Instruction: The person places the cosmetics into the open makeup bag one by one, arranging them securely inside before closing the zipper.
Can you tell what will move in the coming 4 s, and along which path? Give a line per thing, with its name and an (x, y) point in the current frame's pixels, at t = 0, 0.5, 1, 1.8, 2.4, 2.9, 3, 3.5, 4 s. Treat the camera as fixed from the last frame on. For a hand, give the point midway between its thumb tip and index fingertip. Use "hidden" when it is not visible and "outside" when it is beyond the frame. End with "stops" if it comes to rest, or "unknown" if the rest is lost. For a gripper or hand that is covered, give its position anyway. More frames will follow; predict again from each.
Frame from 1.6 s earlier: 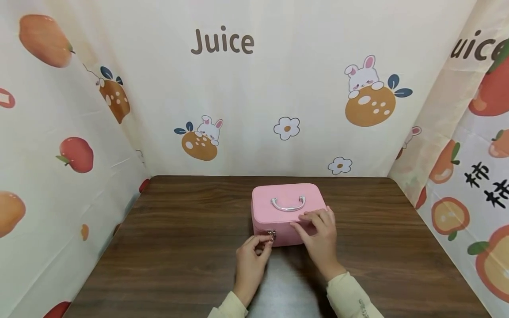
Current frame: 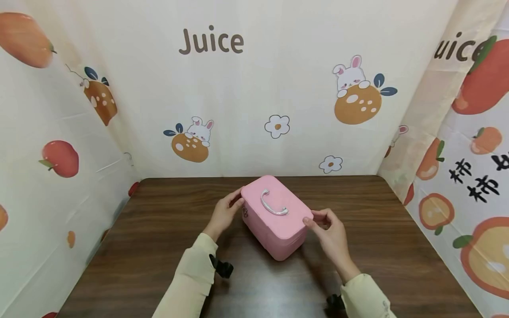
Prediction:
pink makeup bag with silver handle: (275, 216) (276, 215) (276, 215) (269, 215) (270, 216) (267, 214) stops
left hand: (243, 194) (267, 226) (267, 225) (247, 201) (240, 217) (234, 212) (232, 208) (231, 197) (224, 190)
right hand: (310, 216) (291, 185) (287, 191) (293, 207) (292, 178) (295, 189) (296, 191) (297, 203) (304, 196)

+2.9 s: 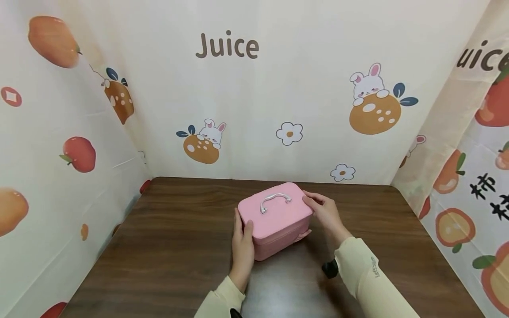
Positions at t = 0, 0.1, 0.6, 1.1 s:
left hand: (243, 215) (241, 211) (239, 200) (233, 192)
right hand: (305, 195) (306, 197) (306, 210) (314, 203)

